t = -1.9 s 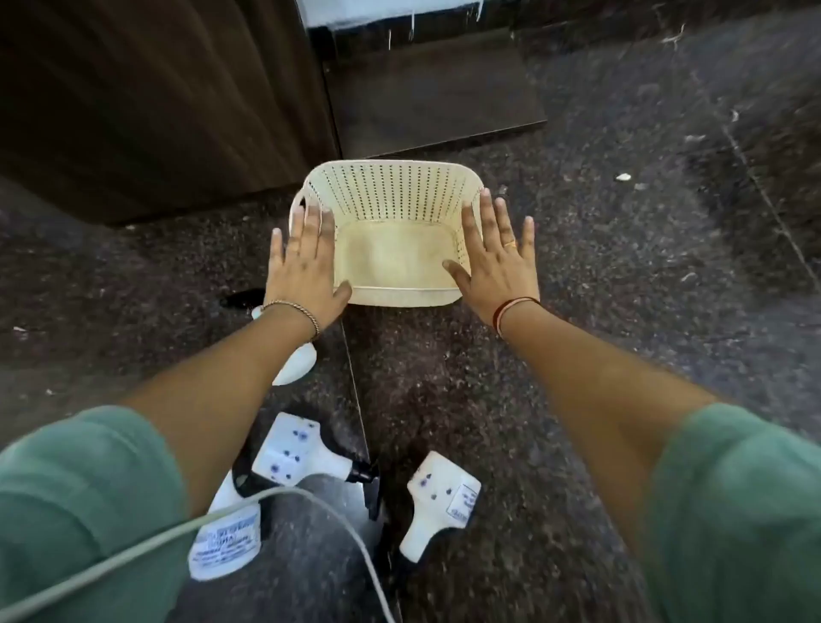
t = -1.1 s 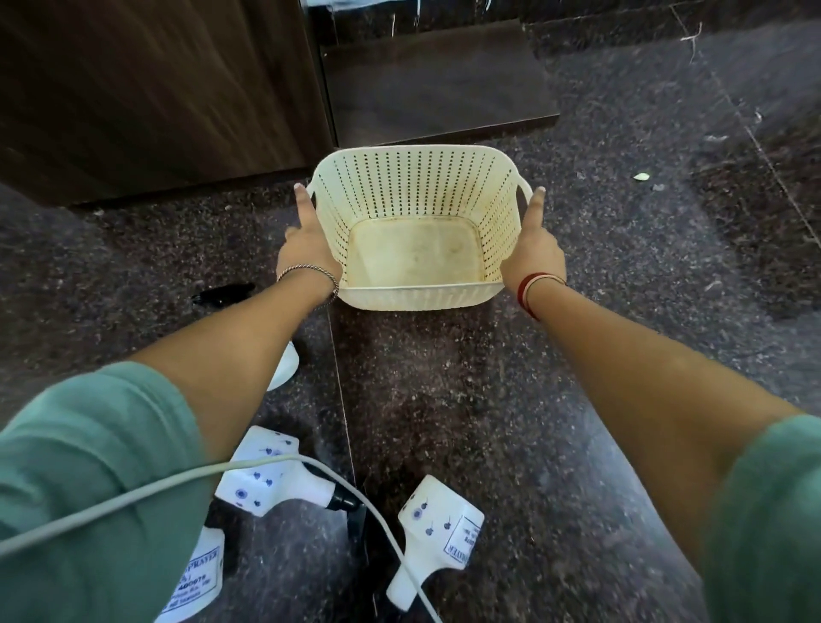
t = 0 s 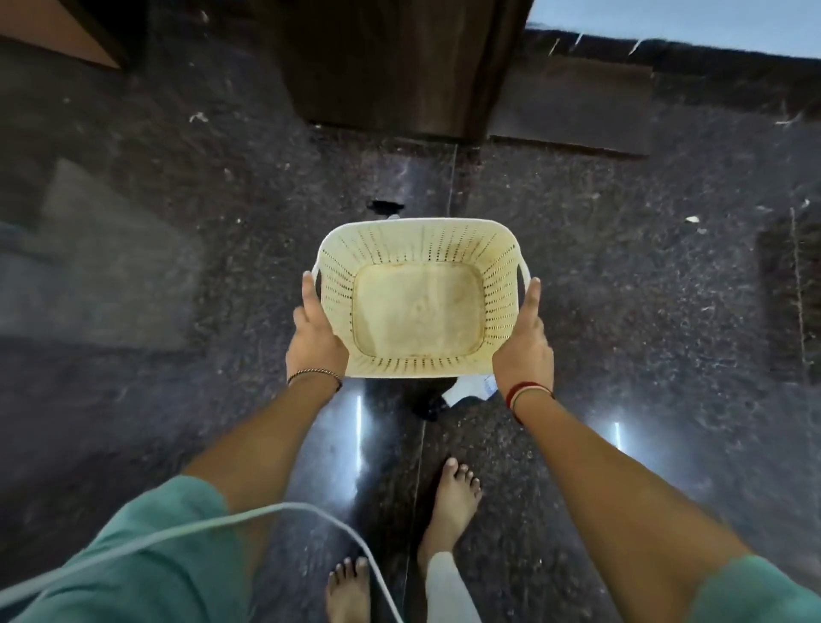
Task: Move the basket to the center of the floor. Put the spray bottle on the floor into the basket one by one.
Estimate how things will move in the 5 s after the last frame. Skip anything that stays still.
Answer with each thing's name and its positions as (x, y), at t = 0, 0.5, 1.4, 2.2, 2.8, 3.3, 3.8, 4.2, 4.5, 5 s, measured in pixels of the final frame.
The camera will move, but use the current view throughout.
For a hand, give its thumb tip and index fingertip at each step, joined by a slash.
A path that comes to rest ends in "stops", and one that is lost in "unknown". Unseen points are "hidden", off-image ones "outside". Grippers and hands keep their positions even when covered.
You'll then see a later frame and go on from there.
cream plastic basket: (419, 298) (325, 452) (349, 433) (335, 433) stops
white spray bottle with black trigger: (470, 389) (470, 389) (470, 389) (470, 389) (475, 345) (349, 455) (307, 439) (301, 439) (298, 439) (293, 438)
left hand: (323, 337)/(303, 276) (236, 493)/(214, 437) (276, 461)/(259, 416) (422, 404)/(410, 362) (402, 405)/(381, 366) (335, 462)/(324, 415) (324, 441)/(309, 440) (301, 440)/(301, 434) stops
right hand: (517, 345)/(542, 280) (414, 481)/(428, 422) (415, 460)/(428, 419) (456, 400)/(436, 377) (465, 367)/(461, 350) (344, 463)/(348, 452) (309, 446)/(308, 423) (344, 441)/(327, 419) (332, 338)/(344, 318) (326, 313)/(350, 314)

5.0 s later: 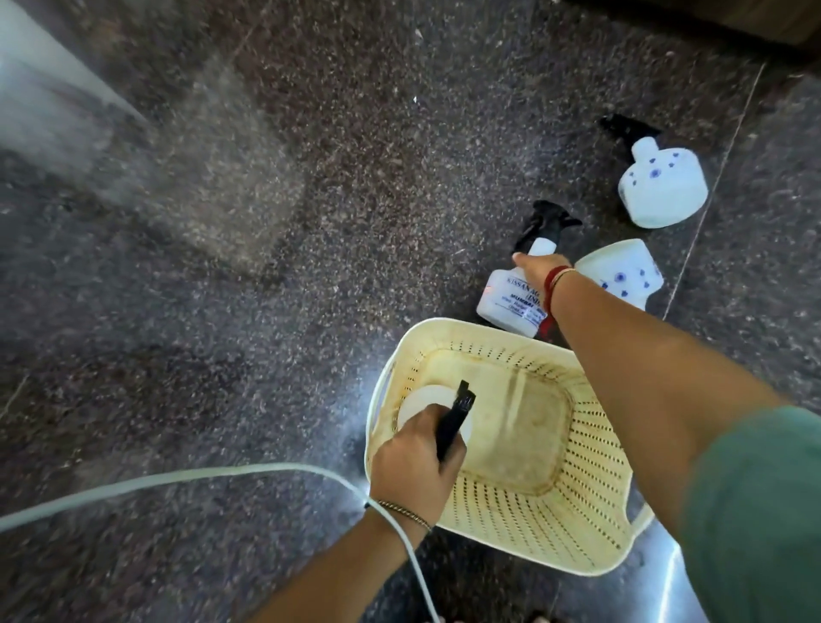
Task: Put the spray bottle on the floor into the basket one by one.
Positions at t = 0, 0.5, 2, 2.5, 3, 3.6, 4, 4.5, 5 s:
white spray bottle with black trigger: (436, 417) (437, 421) (438, 441) stops
white spray bottle with black trigger: (517, 293) (563, 266) (499, 387) stops
white spray bottle with black trigger: (622, 275) (622, 275) (622, 275) (622, 275) (684, 292) (652, 479) (554, 490) (546, 472) (544, 467)
left hand: (458, 426)/(452, 411) (454, 426)/(447, 416) (474, 367)/(442, 306) (585, 359)/(568, 289) (544, 375)/(524, 331) (652, 540)/(725, 440) (565, 509)/(638, 438) (555, 494)/(581, 436) (671, 308)/(676, 216)
right hand: (508, 252)/(530, 267) (562, 204)/(582, 211) (633, 383)/(638, 331) (612, 375)/(662, 336) (682, 360)/(699, 370) (716, 546)/(727, 486) (586, 470)/(593, 405) (565, 475)/(559, 475) (703, 227)/(769, 195)

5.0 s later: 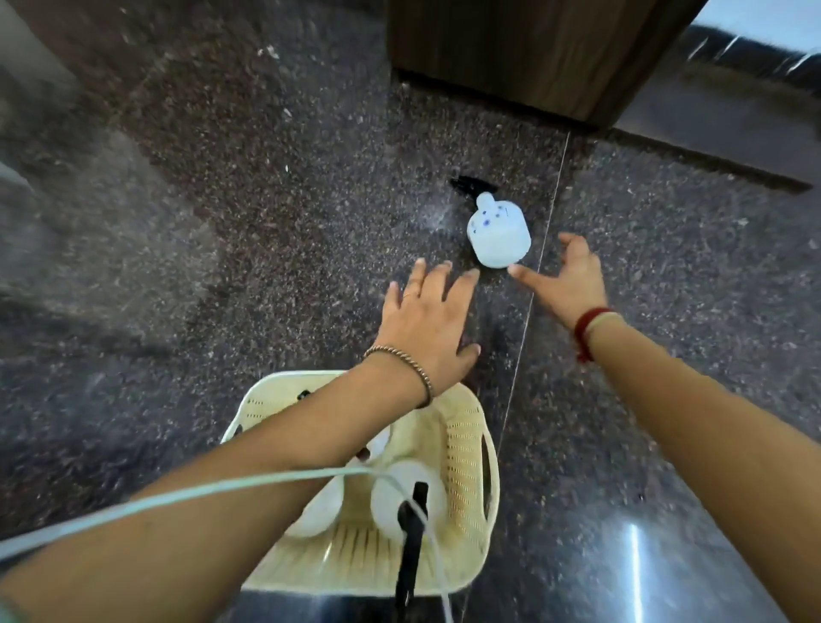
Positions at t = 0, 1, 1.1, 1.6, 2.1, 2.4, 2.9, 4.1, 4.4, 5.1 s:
cream plastic basket: (366, 488) (366, 488) (366, 488) (366, 488) (366, 488) (366, 488) (366, 488) (366, 488) (366, 488) (361, 471)
white spray bottle with black trigger: (373, 443) (373, 443) (373, 443) (373, 443) (373, 443) (373, 443) (373, 443) (354, 435) (353, 439) (356, 443)
white spray bottle with black trigger: (408, 501) (408, 501) (408, 501) (408, 501) (408, 501) (408, 501) (391, 503) (366, 587) stops
white spray bottle with black trigger: (498, 231) (481, 253) (498, 273) (477, 428) (460, 423) (434, 439) (415, 444) (414, 457) (412, 459) (441, 475)
left hand: (480, 340)/(470, 263) (442, 267)/(409, 241) (464, 248)/(422, 236) (485, 384)/(461, 375) (474, 434)/(487, 388) (439, 470)/(439, 414) (397, 532)/(408, 501) (333, 422)/(335, 392) (338, 431)/(336, 391) (245, 466)/(234, 463)
right hand: (509, 268)/(558, 237) (457, 291)/(498, 232) (468, 314)/(518, 248) (470, 473)/(474, 396) (480, 418)/(493, 396) (439, 436)/(446, 426) (428, 427)/(438, 430) (413, 456)/(434, 424) (404, 450)/(435, 423) (465, 510)/(466, 470)

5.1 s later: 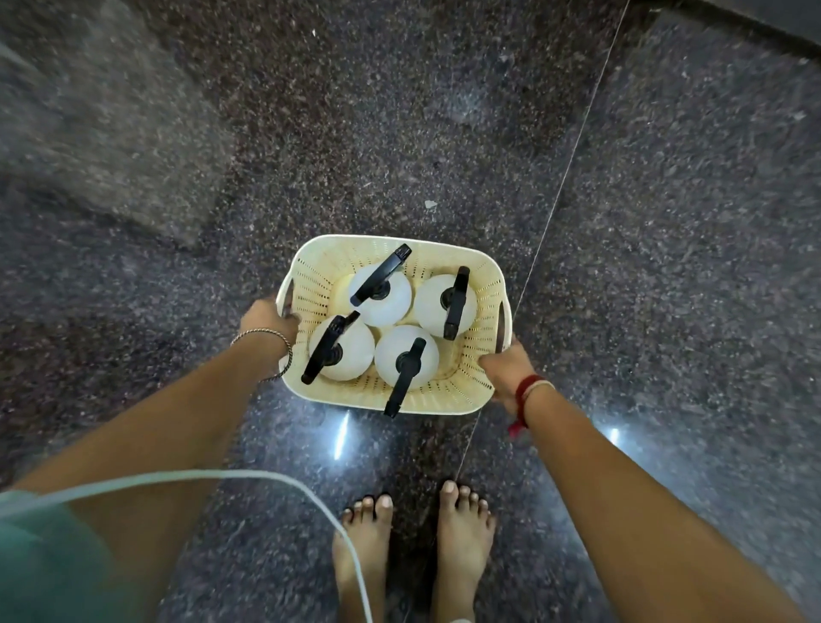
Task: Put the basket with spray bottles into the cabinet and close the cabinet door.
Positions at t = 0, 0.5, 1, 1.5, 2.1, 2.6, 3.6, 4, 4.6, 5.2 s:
cream plastic basket: (394, 325) (427, 326) outside outside outside outside hidden hidden outside outside
left hand: (295, 317)/(285, 316) (302, 295)/(296, 295) outside outside outside outside unknown
right hand: (479, 363)/(482, 335) (524, 385)/(513, 365) outside outside outside outside unknown

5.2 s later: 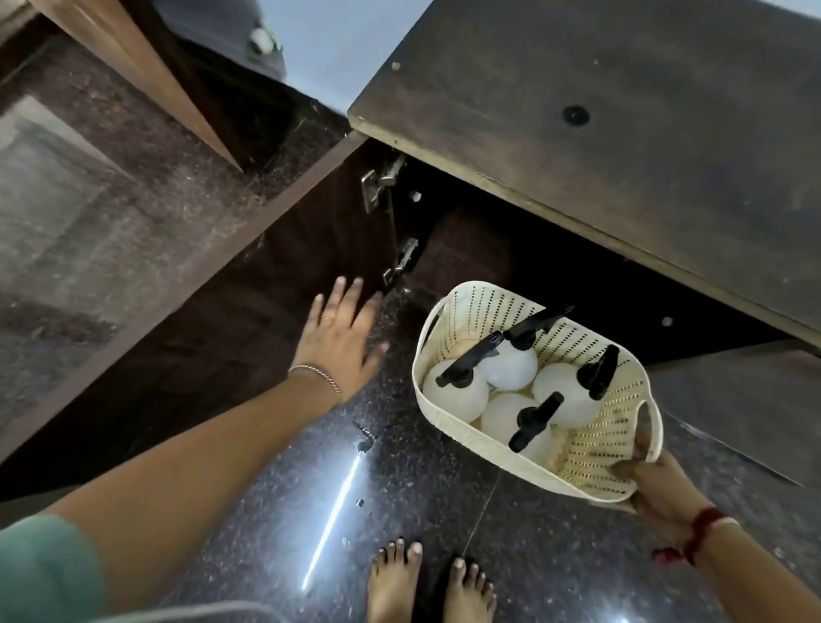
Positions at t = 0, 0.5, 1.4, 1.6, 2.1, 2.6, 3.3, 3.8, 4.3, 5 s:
cream plastic basket: (532, 392) (535, 315) (535, 252) (536, 246) (539, 247) (528, 255) stops
dark wooden cabinet door: (205, 334) (205, 334) (205, 334) (205, 334) (205, 334) (205, 334) (205, 334) (205, 334) (300, 409) (475, 303)
left hand: (412, 335)/(393, 282) (475, 357)/(451, 263) (475, 269)/(458, 215) (477, 261)/(461, 205) (479, 261)/(464, 204) (477, 288)/(462, 230) (325, 280)/(346, 183) (172, 390)/(100, 282) (249, 480)/(231, 382) (642, 416)/(517, 304)
right hand: (605, 478)/(599, 439) (585, 376)/(578, 348) (590, 291)/(585, 274) (591, 279)/(584, 269) (591, 272)/(586, 271) (533, 279)/(579, 252) (367, 313)/(383, 225) (171, 348)/(151, 259) (214, 380)/(255, 347) (556, 349)/(543, 270)

